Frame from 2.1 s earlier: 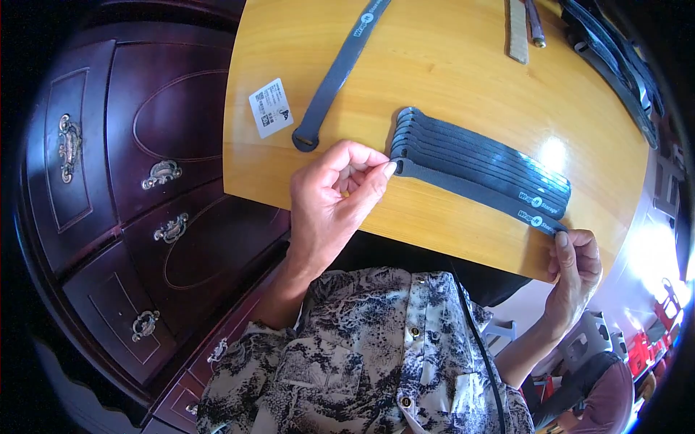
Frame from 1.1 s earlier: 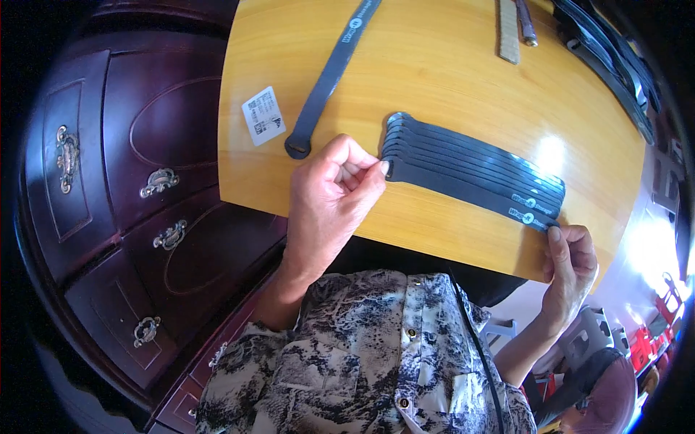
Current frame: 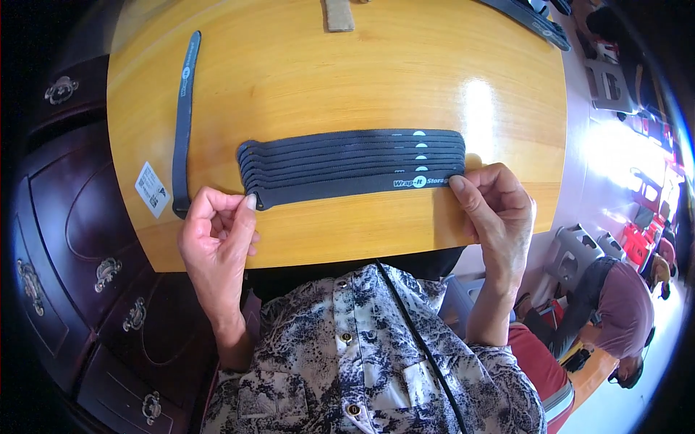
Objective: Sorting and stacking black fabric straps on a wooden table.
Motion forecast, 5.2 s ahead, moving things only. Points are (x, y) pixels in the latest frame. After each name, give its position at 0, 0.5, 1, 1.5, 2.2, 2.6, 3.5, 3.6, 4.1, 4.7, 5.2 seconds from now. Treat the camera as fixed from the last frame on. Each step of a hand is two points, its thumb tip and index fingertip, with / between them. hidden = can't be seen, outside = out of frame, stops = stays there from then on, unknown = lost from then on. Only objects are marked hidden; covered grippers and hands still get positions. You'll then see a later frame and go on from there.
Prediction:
black fabric strap: (182, 122) (182, 122) (182, 122) (182, 122) (182, 122) (182, 122) (202, 130) (208, 120) (184, 113) stops
black fabric strap: (182, 122) (182, 122) (182, 122) (182, 122) (182, 122) (182, 122) (202, 130) (208, 120) (184, 113) stops
brown corrugated cardboard strip: (339, 14) (339, 14) (339, 14) (339, 14) (339, 14) (339, 14) (339, 14) (339, 14) (339, 14) (228, 54) (227, 185)
left hand: (250, 197)/(242, 211) (249, 197)/(239, 210) (245, 201)/(235, 198) (309, 186)/(291, 183) (265, 207)/(252, 195) (195, 205)/(173, 196) (205, 209)/(193, 192) (208, 202)/(196, 188) (189, 155)/(171, 140) (240, 102)/(242, 76) (253, 222)/(250, 209)
right hand: (456, 181)/(464, 190) (456, 172)/(472, 179) (469, 182)/(478, 182) (399, 155)/(408, 187) (453, 147)/(452, 179) (411, 184)/(420, 212) (294, 243)/(300, 226) (296, 240)/(301, 227) (361, 204)/(363, 191) (390, 213)/(391, 203) (386, 207)/(389, 203)

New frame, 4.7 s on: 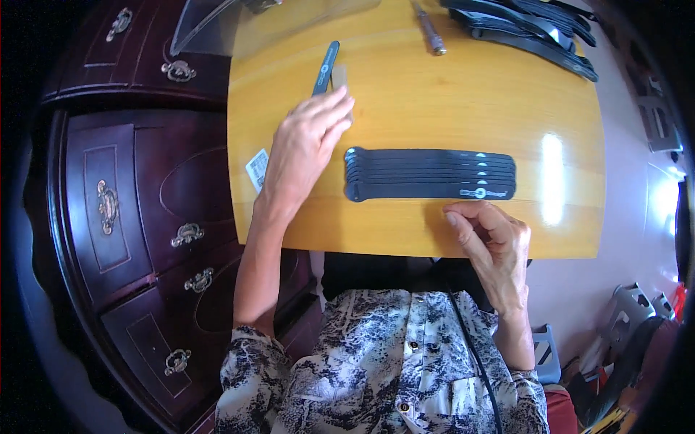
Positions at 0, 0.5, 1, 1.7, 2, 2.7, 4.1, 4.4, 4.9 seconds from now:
black fabric strap: (323, 82) (323, 82) (323, 82) (289, 125) (276, 131) (300, 128) (286, 131) (282, 132) (279, 128)
black fabric strap: (323, 82) (323, 82) (323, 82) (289, 125) (276, 131) (300, 128) (286, 131) (282, 132) (279, 128)
brown corrugated cardboard strip: (340, 82) (334, 175) (332, 174) (323, 200) stops
left hand: (346, 121)/(349, 101) (342, 216)/(343, 203) (340, 216)/(340, 200) (302, 181)/(284, 173) (263, 178)/(264, 177) (303, 195)/(294, 182) (289, 189)/(286, 173) (283, 188)/(281, 172) (284, 186)/(277, 170)
right hand: (455, 219)/(457, 213) (452, 215)/(455, 214) (443, 215)/(444, 215) (358, 209)/(362, 201) (280, 194)/(285, 184) (314, 193)/(316, 180) (303, 177)/(306, 172) (294, 173)/(300, 172) (290, 173)/(295, 172)

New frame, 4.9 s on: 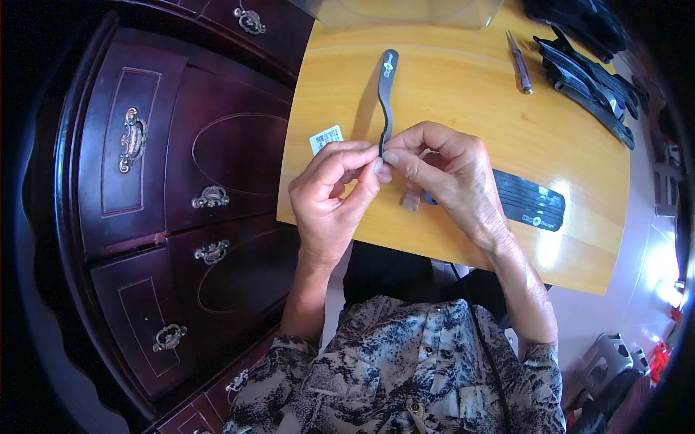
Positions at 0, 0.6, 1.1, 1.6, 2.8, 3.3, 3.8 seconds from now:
black fabric strap: (387, 109) (388, 97) (385, 106) (385, 105) (365, 110) (369, 111) (373, 103)
black fabric strap: (387, 109) (388, 97) (385, 106) (385, 105) (365, 110) (369, 111) (373, 103)
left hand: (376, 167)/(379, 148) (376, 154)/(377, 142) (377, 156)/(379, 142) (385, 156)/(382, 145) (372, 161)/(372, 150) (382, 165)/(375, 150) (379, 155)/(377, 142)
right hand: (396, 156)/(393, 156) (396, 156)/(401, 144) (400, 158)/(401, 151) (400, 154)/(406, 149) (390, 153)/(392, 153) (391, 158)/(395, 152) (391, 142)/(392, 144)

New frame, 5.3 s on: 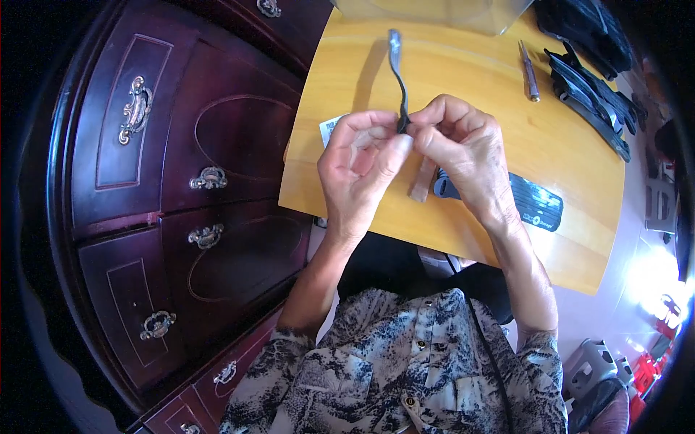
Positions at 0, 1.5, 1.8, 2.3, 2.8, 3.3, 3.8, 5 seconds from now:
black fabric strap: (400, 82) (444, 78) (513, 55) (543, 2) (589, 100) (582, 305) (547, 310) (475, 245)
black fabric strap: (400, 82) (434, 101) (478, 126) (459, 87) (412, 90) (407, 96) (397, 100) (397, 100)
brown corrugated cardboard strip: (425, 176) (425, 176) (425, 176) (425, 176) (425, 176) (425, 176) (441, 135) (452, 111)
left hand: (398, 134)/(391, 124) (428, 119)/(432, 138) (438, 198)/(440, 206) (387, 166)/(401, 179) (373, 124)/(384, 136) (367, 141)/(366, 162) (414, 169)/(435, 149) (432, 231)/(442, 220)
right hand: (413, 129)/(413, 133) (460, 61)/(425, 75) outside unknown

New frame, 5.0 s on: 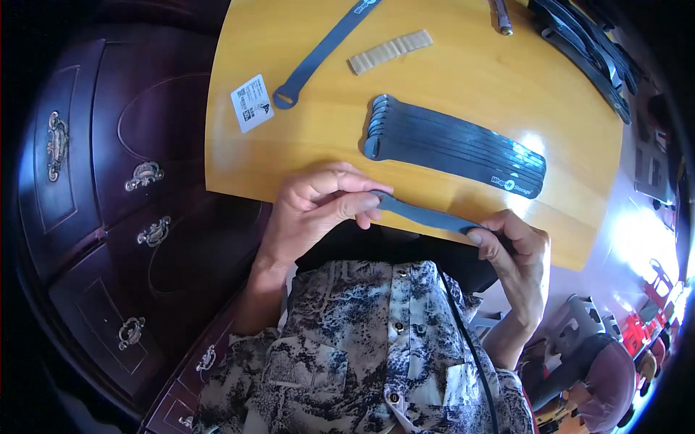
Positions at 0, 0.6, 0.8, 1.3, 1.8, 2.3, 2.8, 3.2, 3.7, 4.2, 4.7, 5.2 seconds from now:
black fabric strap: (428, 217) (446, 187) (453, 182) (452, 179) (450, 180) (451, 179) (450, 180) (451, 178) stops
left hand: (370, 203)/(381, 190) (361, 169)/(357, 164) (365, 165)/(359, 162) (365, 164)/(359, 163) (362, 164)/(355, 165) (364, 161)/(357, 165) (358, 159)/(349, 162) (352, 158)/(343, 159) (353, 157)/(344, 160) (352, 159)/(343, 160) (353, 159)/(343, 160) (355, 153)/(346, 156)
right hand: (471, 235)/(482, 233) (528, 222)/(524, 220) (540, 214)/(540, 220) (544, 211)/(541, 218) (543, 211)/(538, 220) (541, 209)/(538, 217) (534, 206)/(533, 211) (530, 202)/(530, 210) (524, 201)/(528, 211) (525, 200)/(528, 211) (525, 198)/(531, 209) (526, 190)/(535, 202)

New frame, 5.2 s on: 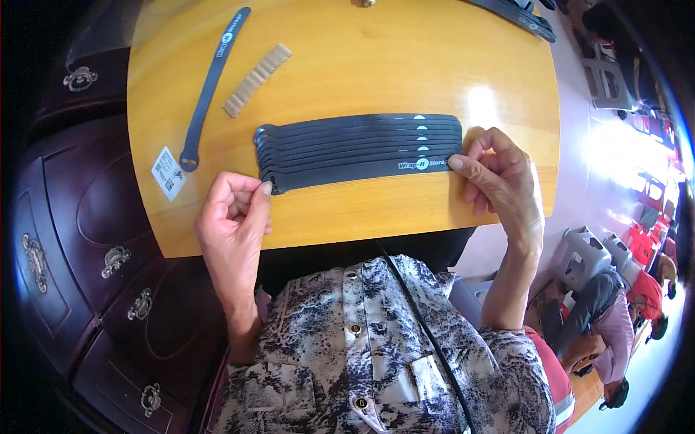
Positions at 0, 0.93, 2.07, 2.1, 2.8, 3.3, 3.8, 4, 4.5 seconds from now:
black fabric strap: (210, 86) (210, 86) (351, 216) (390, 242) (370, 198) (374, 177) stops
left hand: (267, 184)/(259, 191) (328, 180)/(334, 167) (306, 262)/(298, 254) (325, 275)/(319, 263) (280, 206)/(272, 199) (279, 195)/(277, 186) (281, 191)/(276, 184) (282, 190)/(276, 191) (283, 189)/(276, 191)
right hand: (454, 156)/(471, 165) (432, 153)/(433, 170) (327, 280)/(313, 247) (333, 292)/(313, 265) (437, 207)/(441, 200) (467, 182)/(464, 175) (475, 178)/(477, 177) (478, 175)/(483, 179) (479, 173)/(483, 179)

